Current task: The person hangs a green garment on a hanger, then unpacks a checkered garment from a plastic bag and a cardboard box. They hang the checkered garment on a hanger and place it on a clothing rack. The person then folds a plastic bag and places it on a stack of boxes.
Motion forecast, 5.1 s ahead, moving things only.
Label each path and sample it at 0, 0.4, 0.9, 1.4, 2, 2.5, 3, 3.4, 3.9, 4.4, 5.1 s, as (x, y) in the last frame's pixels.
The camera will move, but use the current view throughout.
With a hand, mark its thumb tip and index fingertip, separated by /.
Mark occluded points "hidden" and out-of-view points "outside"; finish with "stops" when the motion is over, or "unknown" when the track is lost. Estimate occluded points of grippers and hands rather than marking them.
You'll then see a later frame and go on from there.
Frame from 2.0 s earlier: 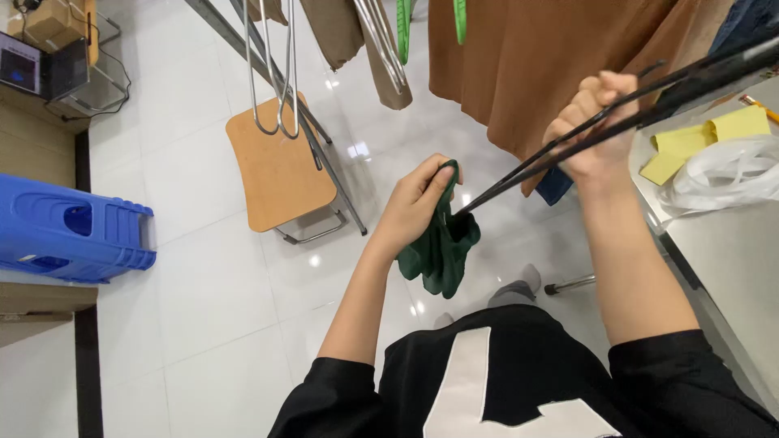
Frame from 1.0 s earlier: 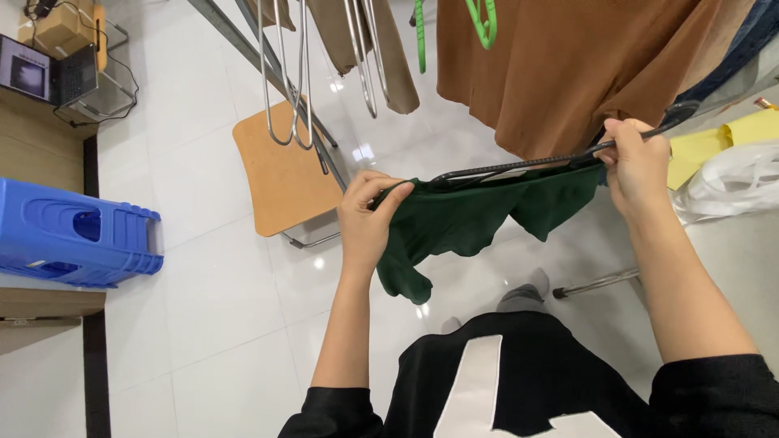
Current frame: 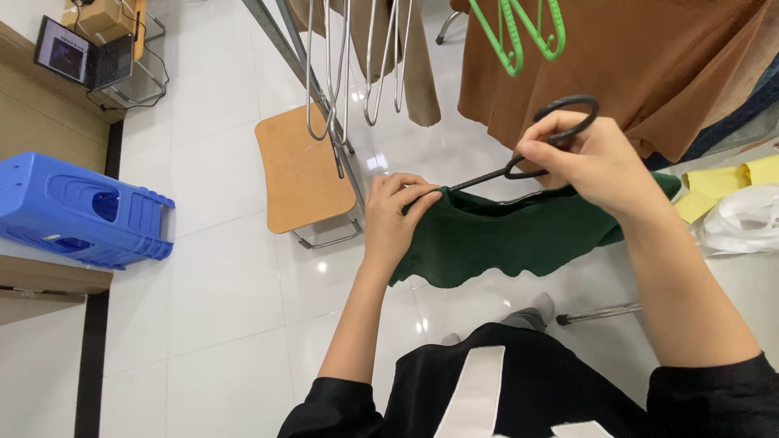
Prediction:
dark green shirt: (511, 237) (502, 235) (574, 245) (660, 221) (541, 78) (525, 96) stops
black hanger: (529, 170) (512, 172) (604, 156) (693, 9) outside outside hidden hidden hidden hidden hidden
left hand: (435, 194)/(438, 191) (425, 193)/(428, 193) (494, 161)/(491, 161) (465, 163)/(467, 148) (434, 182)/(435, 165) (470, 235)/(476, 229) (690, 336)/(694, 343) outside outside outside outside
right hand: (521, 144)/(523, 149) (558, 184)/(547, 154) (709, 219)/(706, 230) outside outside (623, 265)/(619, 263) outside outside outside outside outside

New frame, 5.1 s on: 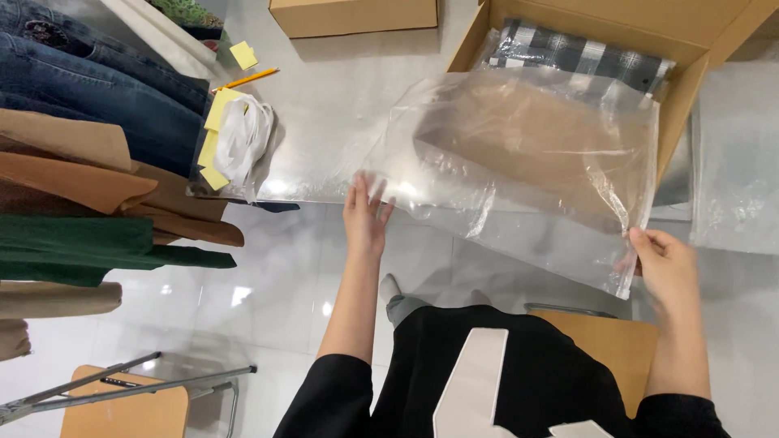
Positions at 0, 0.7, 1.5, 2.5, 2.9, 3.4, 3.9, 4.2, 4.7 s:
empty clear plastic bag: (517, 176) (559, 161) (563, 200) (511, 197) (523, 211) (527, 225) (475, 224) (441, 215) (524, 162)
left hand: (358, 179)/(363, 172) (372, 228)/(374, 219) (418, 278)/(412, 276) (387, 287)/(389, 295) (369, 201)/(357, 181) (396, 160)/(400, 163) (433, 161)/(433, 160) (458, 145)/(452, 144) (432, 106)/(429, 113)
right hand: (631, 231)/(622, 237) (693, 236)/(694, 229) (425, 134)/(424, 132) (388, 87)/(394, 98) (361, 150)/(365, 159) (496, 128)/(501, 136) (463, 163)/(457, 149) (476, 197)/(460, 202) (600, 124)/(582, 130)

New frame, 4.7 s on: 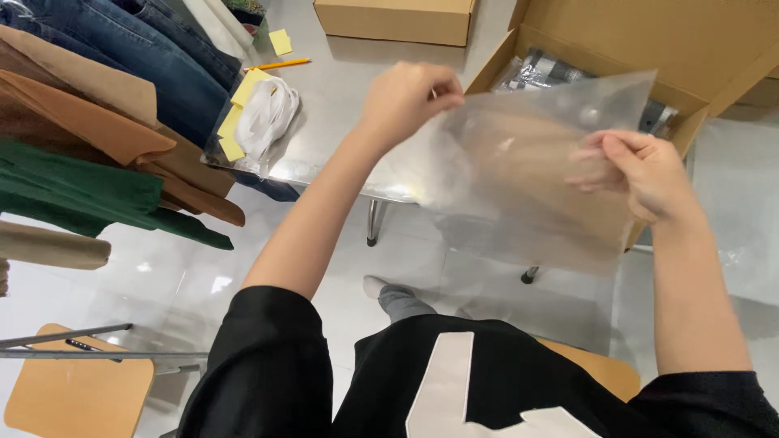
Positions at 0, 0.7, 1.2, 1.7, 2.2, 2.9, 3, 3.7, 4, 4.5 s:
empty clear plastic bag: (529, 170) (571, 186) (544, 222) (531, 229) (517, 252) (511, 261) (506, 259) (491, 265) (470, 261) (510, 287)
left hand: (457, 99)/(453, 104) (433, 239)/(429, 228) (436, 241)/(437, 246) (417, 272)/(417, 274) (439, 311)/(425, 328) (427, 321)/(422, 342) (425, 315)/(422, 335) (380, 311)/(374, 322) (355, 305)/(344, 320) (396, 317)/(407, 323)
right hand: (603, 140)/(586, 145) (695, 207)/(700, 203) (565, 297)/(584, 290) (566, 328)/(559, 333) (441, 324)/(432, 334) (434, 323)/(428, 339) (430, 319)/(425, 334) (506, 333)/(501, 342) (555, 344)/(544, 354) (620, 397)/(607, 385)

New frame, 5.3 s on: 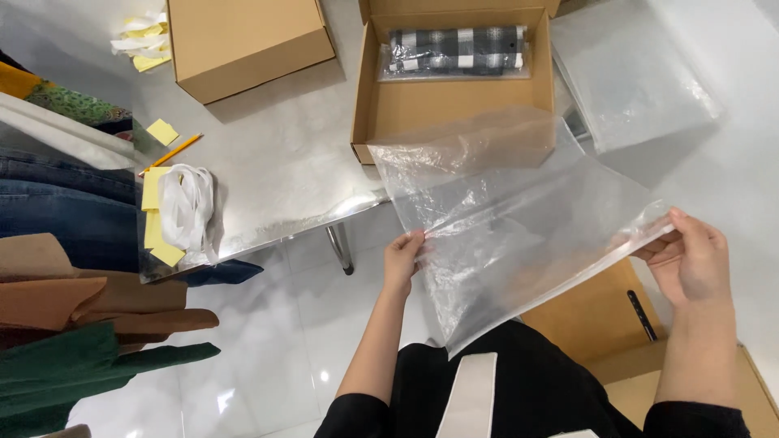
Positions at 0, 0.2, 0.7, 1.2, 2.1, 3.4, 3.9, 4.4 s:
empty clear plastic bag: (511, 219) (499, 194) (462, 161) (467, 161) (456, 183) (404, 347) (385, 341) (370, 362)
left hand: (423, 233)/(425, 233) (427, 240)/(429, 246) (408, 248)/(424, 250) (376, 229)/(410, 234) (374, 249)/(379, 254) (403, 333)/(406, 320) (342, 352)/(358, 344) (297, 356)/(292, 339)
right hand: (667, 213)/(649, 231) (647, 156)/(619, 163) (511, 70)/(500, 90) (583, 145)/(572, 148) (554, 189)/(552, 207) (412, 319)/(403, 308) (442, 287)/(444, 266) (416, 286)/(414, 283)

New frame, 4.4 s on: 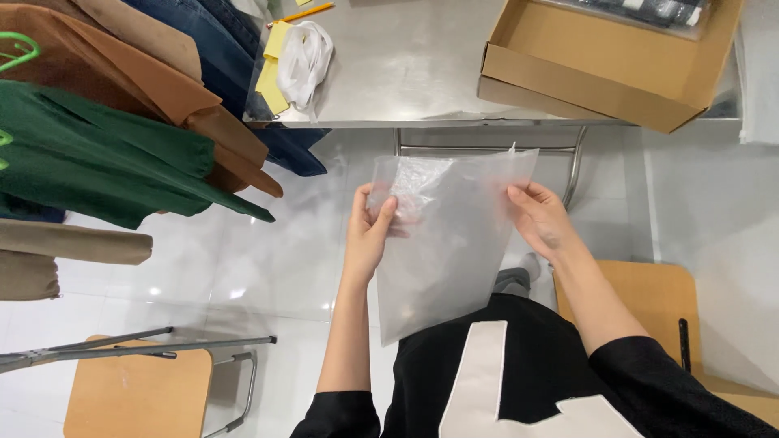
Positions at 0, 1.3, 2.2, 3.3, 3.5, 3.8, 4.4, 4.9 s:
empty clear plastic bag: (444, 237) (460, 205) (465, 210) (476, 206) (484, 198) (506, 191) (494, 186) (498, 199)
left hand: (388, 201)/(386, 188) (389, 185)/(395, 187) (397, 182)/(398, 182) (464, 184)/(462, 180) (449, 197)/(448, 192) (415, 206)/(414, 211) (377, 181)/(364, 201) (364, 203)/(414, 186)
right hand: (510, 190)/(509, 185) (542, 159)/(540, 158) (540, 171)/(546, 162) (507, 120)/(502, 126) (541, 98)/(533, 105) (595, 97)/(589, 107) (612, 115)/(607, 125) (621, 137)/(610, 145)

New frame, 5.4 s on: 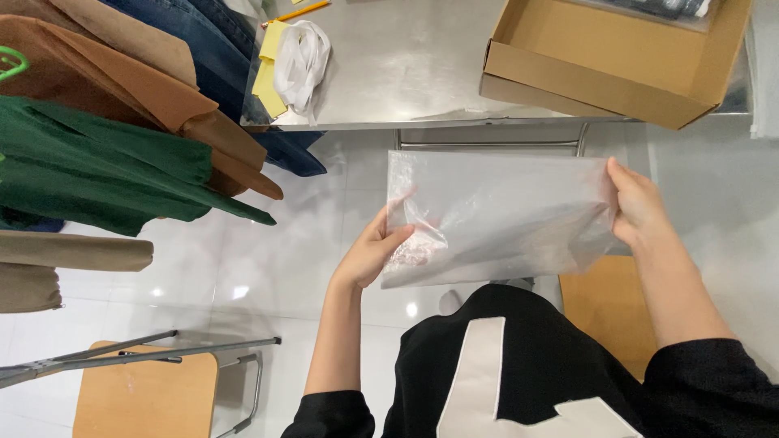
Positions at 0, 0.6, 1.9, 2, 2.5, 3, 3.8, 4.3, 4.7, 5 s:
empty clear plastic bag: (493, 217) (520, 221) outside outside outside outside outside stops
open cardboard box: (611, 51) (611, 51) (591, 41) (591, 41) (591, 38) (592, 39) (624, 31) (599, 35) (599, 36) (609, 24)
bagged checkered garment: (645, 7) (645, 7) (645, 7) (645, 7) (645, 7) (645, 7) (645, 7) outside (589, 1) outside
left hand: (414, 228)/(415, 187) (438, 194)/(437, 164) (631, 90)/(632, 67) (631, 91)/(633, 67) (629, 75)/(634, 60) (633, 79)/(622, 72) (595, 89)/(573, 92) (564, 95)/(543, 99) (566, 92)/(542, 98) (587, 72)/(555, 88)
right hand: (609, 160)/(599, 168) (618, 244)/(586, 212) outside outside outside outside (671, 8)/outside (633, 36)/(672, 1) (643, 40)/(659, 25) (671, 6)/outside

